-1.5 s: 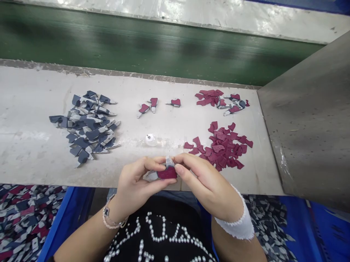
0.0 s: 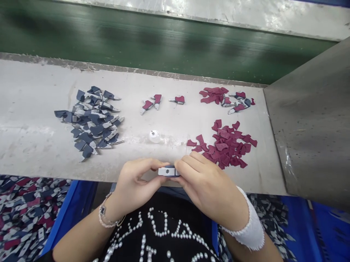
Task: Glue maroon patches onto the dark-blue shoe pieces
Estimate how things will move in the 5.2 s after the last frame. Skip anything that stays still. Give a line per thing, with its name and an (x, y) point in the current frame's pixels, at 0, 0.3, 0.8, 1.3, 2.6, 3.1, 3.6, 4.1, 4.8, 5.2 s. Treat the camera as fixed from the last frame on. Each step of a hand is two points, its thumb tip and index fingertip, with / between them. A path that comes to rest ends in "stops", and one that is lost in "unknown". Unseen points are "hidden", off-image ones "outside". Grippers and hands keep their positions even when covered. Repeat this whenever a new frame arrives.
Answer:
clear plastic glue bottle: (154, 136) (154, 136) (154, 136) (154, 136) (233, 151) (204, 165) (198, 171) (196, 171) (195, 179) (195, 178)
dark-blue shoe piece with maroon patch: (168, 171) (170, 176) (170, 181) (186, 143) (164, 96) stops
left hand: (166, 174)/(169, 170) (170, 180)/(168, 181) (167, 186)/(166, 186) (142, 156)/(145, 148) (170, 172)/(161, 148) (174, 171)/(165, 153) (168, 175)/(163, 155) (164, 175)/(164, 156) stops
right hand: (173, 173)/(181, 182) (169, 180)/(183, 188) (166, 183)/(179, 185) (180, 135)/(189, 149) (238, 146)/(222, 144) (187, 177)/(188, 154) (170, 174)/(182, 163) (170, 168)/(177, 162) (166, 178)/(175, 166) (166, 179)/(180, 171)

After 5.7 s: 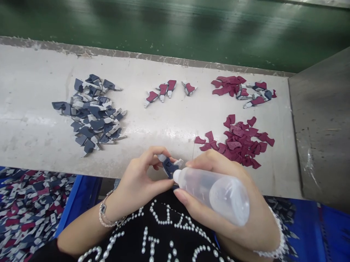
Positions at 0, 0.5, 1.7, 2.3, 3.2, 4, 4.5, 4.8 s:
clear plastic glue bottle: (214, 194) (219, 197) (251, 196) (166, 134) (158, 125) stops
dark-blue shoe piece: (170, 167) (169, 166) (166, 164) (149, 155) (157, 161) (162, 154) (164, 155) (167, 159)
maroon patch: (200, 140) (200, 140) (200, 140) (200, 140) (198, 139) (191, 154) (171, 160) (170, 164)
left hand: (170, 177)/(169, 157) (172, 173)/(169, 157) (173, 175)/(164, 157) (158, 161)/(149, 152) (164, 165)/(154, 159) (169, 158)/(158, 153) (165, 160)/(161, 154) (168, 166)/(164, 159)
right hand: (177, 191)/(192, 183) (182, 188)/(195, 184) (200, 185)/(214, 166) (161, 142)/(164, 122) (197, 141)/(196, 136) (184, 155)/(178, 150) (173, 161)/(173, 158) (173, 161)/(179, 161)

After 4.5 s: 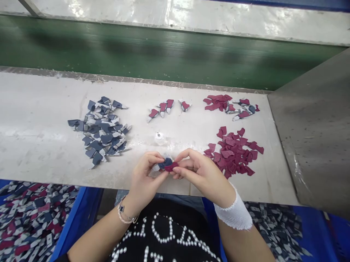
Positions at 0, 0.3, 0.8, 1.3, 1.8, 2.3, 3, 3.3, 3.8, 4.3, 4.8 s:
dark-blue shoe piece: (166, 164) (168, 167) (167, 174) (168, 178) (167, 181) (171, 190) (169, 183) (170, 175) (168, 183) (166, 182) (184, 153)
maroon patch: (172, 167) (171, 170) (170, 174) (170, 180) (169, 182) (173, 193) (170, 185) (171, 178) (177, 169) (181, 161) (186, 155)
left hand: (167, 169)/(163, 163) (170, 174)/(166, 167) (171, 180)/(167, 173) (170, 186)/(166, 178) (170, 189)/(168, 181) (175, 203)/(171, 189) (170, 193)/(167, 183) (168, 183)/(166, 170) (175, 191)/(165, 188) (174, 190)/(168, 185) (152, 158)/(151, 152)
right hand: (173, 168)/(174, 166) (174, 168)/(179, 169) (171, 172)/(179, 170) (172, 172)/(171, 177) (173, 172)/(179, 182) (181, 185)/(174, 185) (176, 189)/(168, 177) (179, 180)/(169, 166) (177, 188)/(162, 180) (178, 186)/(159, 176) (184, 148)/(178, 147)

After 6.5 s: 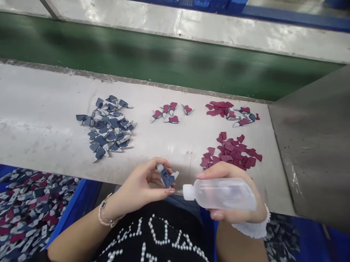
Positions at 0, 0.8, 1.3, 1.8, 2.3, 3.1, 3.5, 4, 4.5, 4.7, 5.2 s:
clear plastic glue bottle: (221, 194) (202, 185) (202, 193) (203, 195) (204, 194) (208, 202) (210, 195) (210, 190) (210, 192) stops
right hand: (205, 215)/(202, 180) (179, 192)/(191, 184) (177, 195)/(192, 188) (177, 199)/(195, 192) (181, 198)/(191, 189) (182, 206)/(191, 197) (188, 194)/(195, 192) (189, 187)/(196, 186) (188, 194)/(196, 189) (187, 195)/(195, 188) (186, 192)/(192, 185)

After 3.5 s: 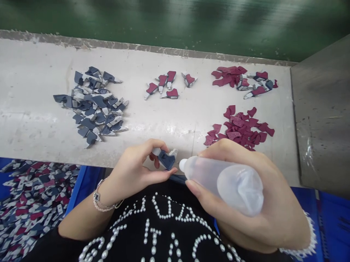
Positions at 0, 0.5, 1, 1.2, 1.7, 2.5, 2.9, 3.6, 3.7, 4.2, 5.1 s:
clear plastic glue bottle: (224, 183) (225, 177) (227, 182) (226, 183) (225, 184) (203, 143) (165, 128) (162, 128) stops
dark-blue shoe piece: (167, 159) (168, 160) (169, 163) (170, 164) (168, 162) (149, 161) (149, 152) (160, 157) (161, 156) (172, 152) (172, 151)
maroon patch: hidden hidden hidden hidden hidden hidden (218, 125) (215, 126) (214, 127) (204, 141) (175, 153)
left hand: (172, 170)/(167, 153) (173, 170)/(169, 153) (177, 175)/(171, 156) (177, 175)/(171, 157) (175, 173)/(170, 155) (162, 175)/(147, 154) (155, 160)/(148, 148) (162, 164)/(157, 155) (164, 163)/(159, 155) (175, 158)/(167, 153) (175, 163)/(170, 150)
right hand: (192, 181)/(202, 179) (194, 172)/(203, 171) (192, 182)/(203, 176) (191, 182)/(203, 175) (190, 179)/(198, 171) (196, 151)/(202, 131) (165, 134)/(163, 119) (215, 128)/(214, 126) (215, 128)/(213, 125) (204, 137)/(206, 141) (180, 147)/(181, 148)

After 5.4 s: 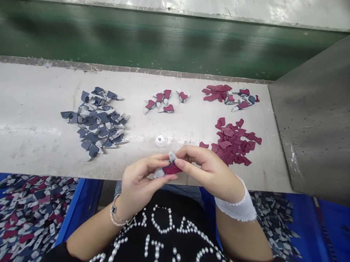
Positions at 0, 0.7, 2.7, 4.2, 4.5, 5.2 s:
clear plastic glue bottle: (160, 140) (160, 140) (160, 140) (160, 140) (160, 140) (188, 144)
dark-blue shoe piece: (170, 167) (168, 168) (127, 127) (169, 107) stops
maroon patch: (172, 169) (169, 170) (126, 124) (169, 106) stops
dark-blue shoe piece: (113, 95) (113, 95) (113, 95) (120, 88) (139, 133) (150, 151)
left hand: (172, 177)/(169, 164) (170, 174)/(167, 164) (125, 120)/(130, 115) (122, 94)/(122, 90) (142, 127)/(141, 122) (160, 156)/(152, 135)

